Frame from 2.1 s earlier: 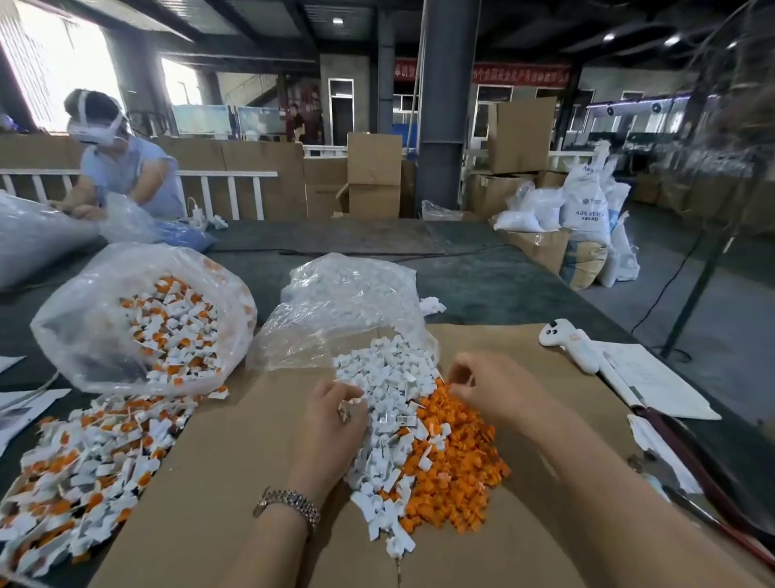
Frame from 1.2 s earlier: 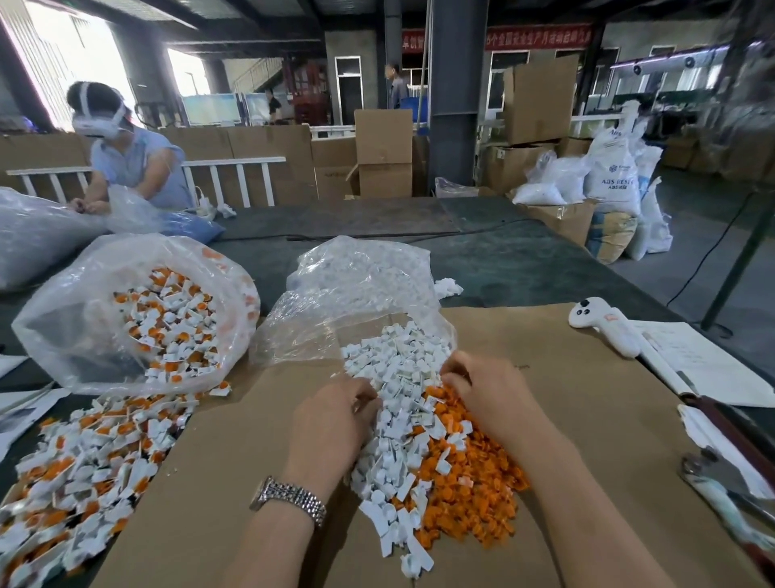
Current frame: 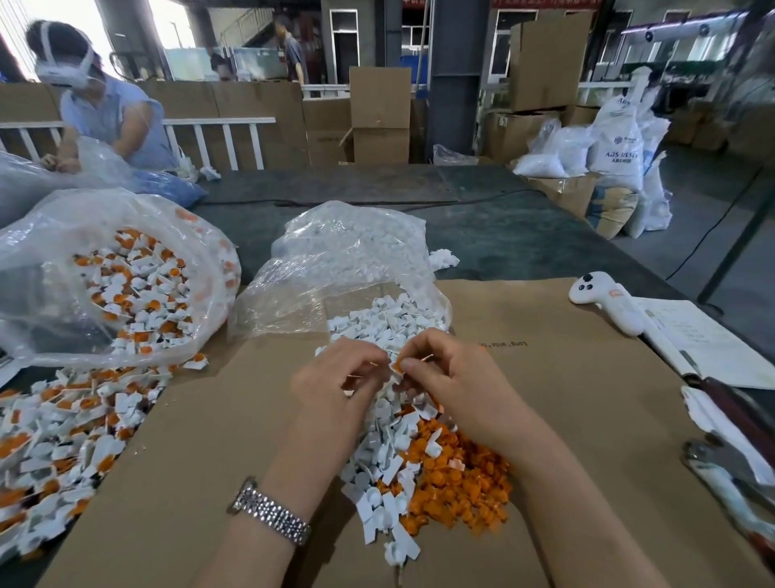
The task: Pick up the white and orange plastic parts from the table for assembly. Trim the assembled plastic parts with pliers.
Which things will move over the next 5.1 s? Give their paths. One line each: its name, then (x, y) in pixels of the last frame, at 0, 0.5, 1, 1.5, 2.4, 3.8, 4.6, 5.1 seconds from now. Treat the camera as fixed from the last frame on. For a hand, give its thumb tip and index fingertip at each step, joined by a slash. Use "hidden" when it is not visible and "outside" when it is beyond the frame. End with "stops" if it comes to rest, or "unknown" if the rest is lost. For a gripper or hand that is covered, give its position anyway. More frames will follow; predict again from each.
pliers with red and black handles: (733, 479) (733, 479) (733, 479) (733, 479) outside (441, 393) (462, 333) (457, 337)
white plastic part: (385, 369) (384, 356) (385, 361) (396, 371) (397, 373) (381, 336) (409, 366) (408, 365)
orange plastic part: (397, 366) (394, 355) (395, 361) (401, 366) (412, 375) (394, 331) hidden hidden
left hand: (381, 367)/(389, 361) (385, 374)/(386, 352) (387, 378)/(392, 355) (398, 388)/(402, 375) (398, 390)/(411, 379) (390, 352)/(391, 334) (414, 377)/(418, 356) (419, 383)/(416, 356)
right hand: (403, 360)/(399, 363) (400, 355)/(396, 352) (400, 357)/(398, 358) (410, 373)/(412, 376) (662, 448)/(641, 435) (415, 391)/(419, 419) (420, 354)/(433, 336) (426, 358)/(431, 347)

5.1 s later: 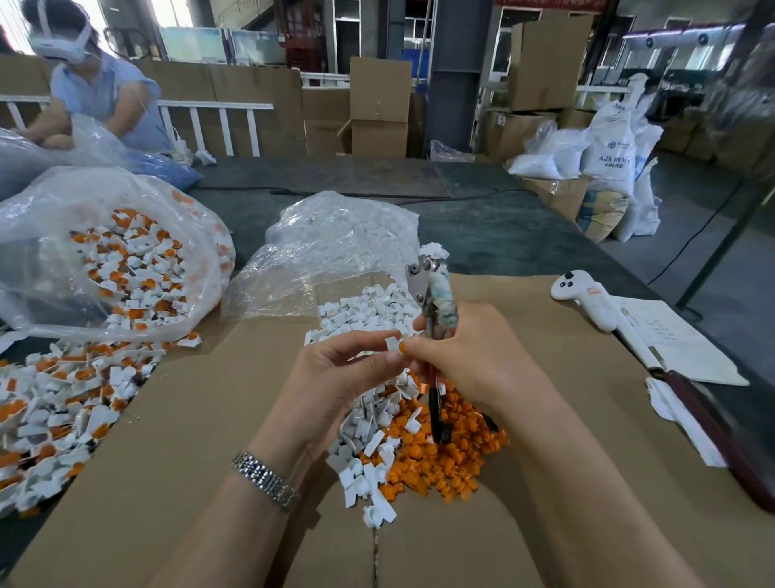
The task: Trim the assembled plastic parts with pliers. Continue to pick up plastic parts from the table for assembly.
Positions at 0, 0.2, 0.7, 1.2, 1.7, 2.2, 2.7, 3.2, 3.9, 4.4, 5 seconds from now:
pliers with red and black handles: (438, 321) (432, 322) (422, 326) (400, 382) (380, 376) (390, 381) (478, 336) (463, 343) (504, 349) stops
white plastic part: (392, 346) (393, 351) (380, 345) (370, 336) (371, 341) (375, 351) hidden hidden hidden hidden hidden
left hand: (401, 361)/(400, 338) (399, 361)/(400, 348) (390, 356)/(386, 349) (379, 344)/(376, 338) (378, 351)/(377, 349) (373, 346)/(377, 346) (170, 342)/(184, 342) (367, 354)/(371, 337) (372, 351)/(369, 343) (370, 344)/(366, 331) (368, 342)/(376, 322)
right hand: (409, 340)/(414, 329) (409, 341)/(413, 328) (403, 325)/(406, 342) (391, 372)/(410, 410) (379, 362)/(400, 409) (386, 362)/(406, 426) (462, 345)/(484, 342) (438, 348)/(468, 346) (411, 357)/(406, 350) (410, 342)/(414, 336) (403, 319)/(399, 315)

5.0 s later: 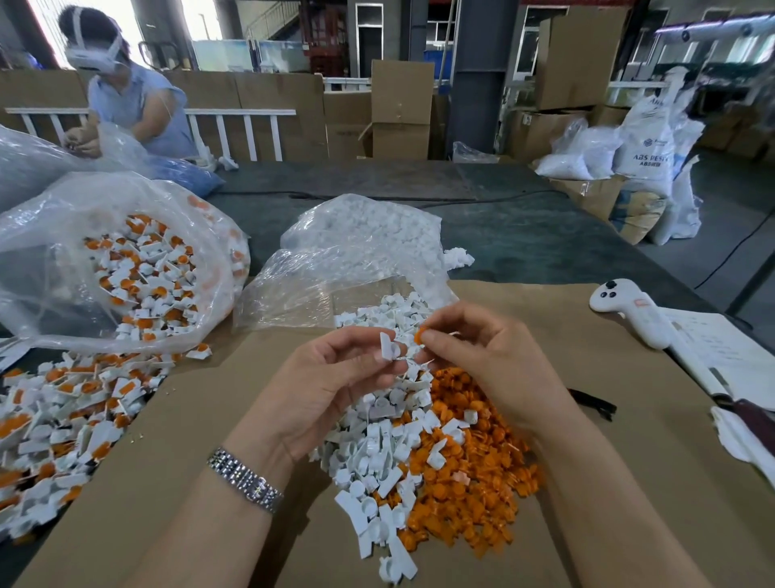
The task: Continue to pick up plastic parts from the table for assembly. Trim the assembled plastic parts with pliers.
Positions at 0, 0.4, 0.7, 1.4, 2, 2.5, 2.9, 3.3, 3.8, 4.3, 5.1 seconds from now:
pliers with red and black handles: (584, 399) (584, 399) (584, 399) (584, 399) (584, 399) (584, 399) (584, 399) (584, 399) (509, 382) (434, 387) (391, 369)
white plastic part: (387, 347) (387, 344) (388, 349) (388, 349) (394, 354) (389, 346) (390, 352) (380, 349) (373, 339) (369, 328) (361, 332)
orange plastic part: (419, 337) (399, 344) (397, 344) (399, 350) (400, 346) (401, 342) (399, 347) (388, 349) (382, 339) (380, 330) (371, 331)
left hand: (386, 362)/(395, 338) (385, 360)/(397, 337) (392, 352)/(394, 335) (386, 360)/(395, 344) (396, 358)/(398, 341) (385, 349)/(396, 334) (388, 354)/(387, 347) (387, 356)/(384, 350) (381, 341)/(376, 336) (378, 334)/(378, 333) (369, 339)/(370, 341)
right hand: (426, 337)/(422, 332) (407, 341)/(405, 341) (402, 343)/(406, 347) (405, 348)/(404, 349) (399, 343)/(412, 353) (407, 349)/(397, 329) (399, 354)/(398, 332) (454, 341)/(463, 320) (497, 401)/(512, 387) (413, 372)/(427, 413) (373, 361)/(405, 401)

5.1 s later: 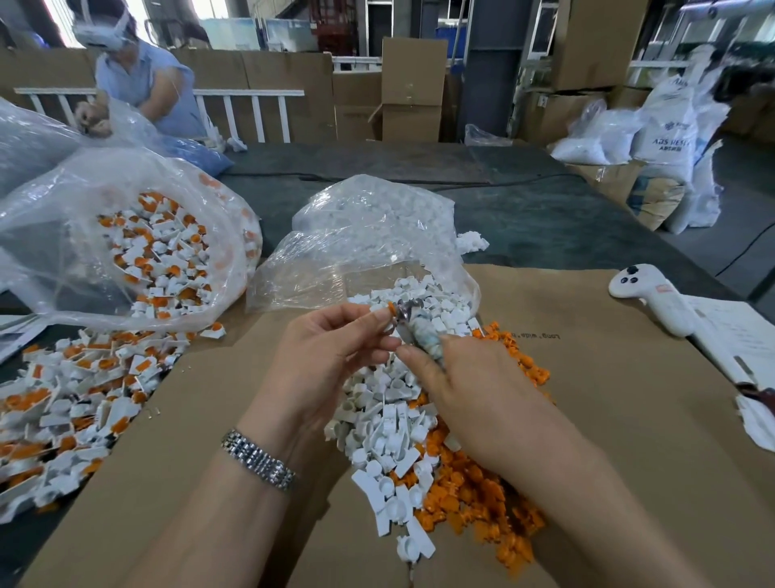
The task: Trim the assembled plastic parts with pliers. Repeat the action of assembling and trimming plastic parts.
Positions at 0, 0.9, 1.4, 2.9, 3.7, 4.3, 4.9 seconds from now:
pliers with red and black handles: (427, 342) (528, 345) (592, 383) stops
white plastic part: (383, 310) (242, 370) stops
orange plastic part: (392, 309) (240, 379) stops
left hand: (387, 319)/(388, 321) (388, 347)/(397, 333) (392, 356)/(391, 352) (421, 347)/(418, 323) (414, 340)/(419, 324) (409, 337)/(412, 328) (414, 352)/(410, 349)
right hand: (393, 341)/(424, 382) (507, 348)/(543, 356) (456, 358)/(462, 348) (431, 327)/(427, 325) (430, 334)/(422, 315) (422, 340)/(426, 319) (466, 320)/(464, 296)

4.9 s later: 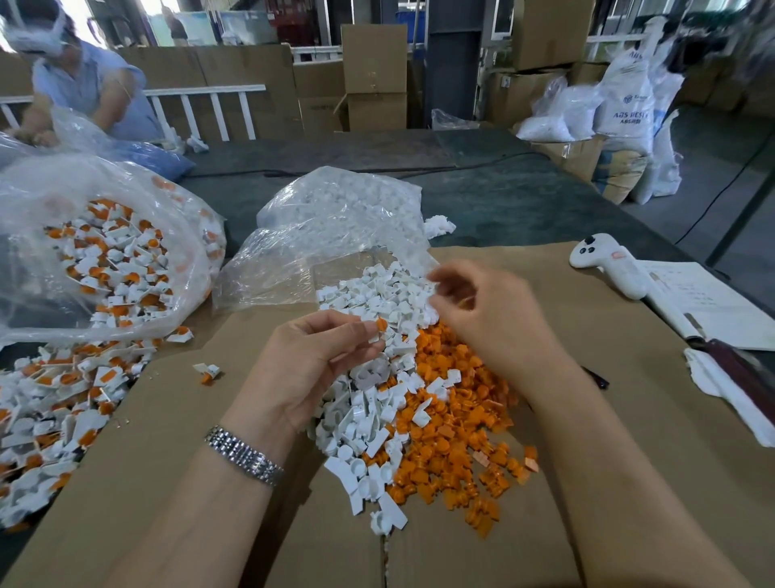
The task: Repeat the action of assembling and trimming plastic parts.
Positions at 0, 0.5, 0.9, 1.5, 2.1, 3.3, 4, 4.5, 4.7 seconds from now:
pliers with red and black handles: (591, 377) (496, 337) (456, 322) (414, 341) (404, 340) (501, 318) (563, 353) stops
white plastic part: (371, 326) (365, 320) (353, 305) (363, 310) (330, 293) hidden hidden hidden hidden
orange plastic part: (381, 325) (374, 316) (361, 302) (372, 306) (341, 293) hidden hidden hidden hidden
white plastic part: hidden hidden hidden hidden hidden (302, 317) (357, 314) (380, 321) (384, 321)
left hand: (376, 336)/(372, 333) (371, 327)/(366, 321) (358, 307)/(360, 305) (372, 312)/(368, 314) (332, 300)/(333, 301) (315, 336)/(305, 311) (365, 327)/(356, 305) (398, 336)/(380, 329) (398, 337)/(378, 330)
right hand: (426, 301)/(423, 277) (480, 351)/(507, 346) (447, 335)/(448, 348) (395, 344)/(426, 375) (379, 340)/(416, 368) (475, 324)/(510, 325) (442, 337)/(444, 337) (399, 313)/(397, 313) (397, 317)/(393, 317)

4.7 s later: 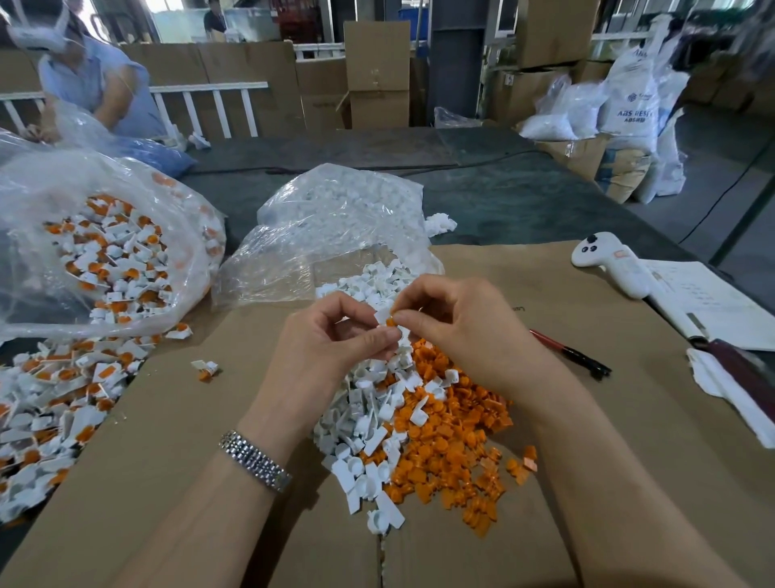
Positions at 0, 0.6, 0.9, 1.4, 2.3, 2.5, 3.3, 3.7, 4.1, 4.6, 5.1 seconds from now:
pliers with red and black handles: (555, 346) (555, 346) (555, 346) (555, 346) (555, 346) (496, 325) (417, 326) (394, 336) (385, 337) (388, 330) (500, 299)
white plastic part: (383, 319) (378, 309) (379, 315) (377, 308) (368, 318) (361, 313) (342, 293) (342, 294) (343, 297) (351, 303) hidden
orange plastic part: (391, 323) (391, 309) (390, 312) (389, 306) (379, 319) (372, 315) (354, 295) (352, 296) (355, 297) (357, 297) hidden
left hand: (397, 335)/(376, 328) (379, 330)/(385, 304) (381, 328)/(385, 306) (377, 324)/(382, 303) (376, 327)/(371, 320) (371, 326)/(367, 315) (354, 304)/(350, 297) (354, 299)/(342, 296) (351, 302)/(344, 302) (348, 301)/(349, 303) (244, 311)/(242, 311)
right hand: (396, 315)/(391, 315) (398, 319)/(387, 303) (393, 324)/(382, 299) (390, 318)/(389, 297) (397, 316)/(395, 293) (483, 329)/(511, 323) (413, 346)/(415, 359) (384, 342)/(401, 376) (378, 341)/(399, 382) (374, 336)/(402, 382) (480, 313)/(511, 316)

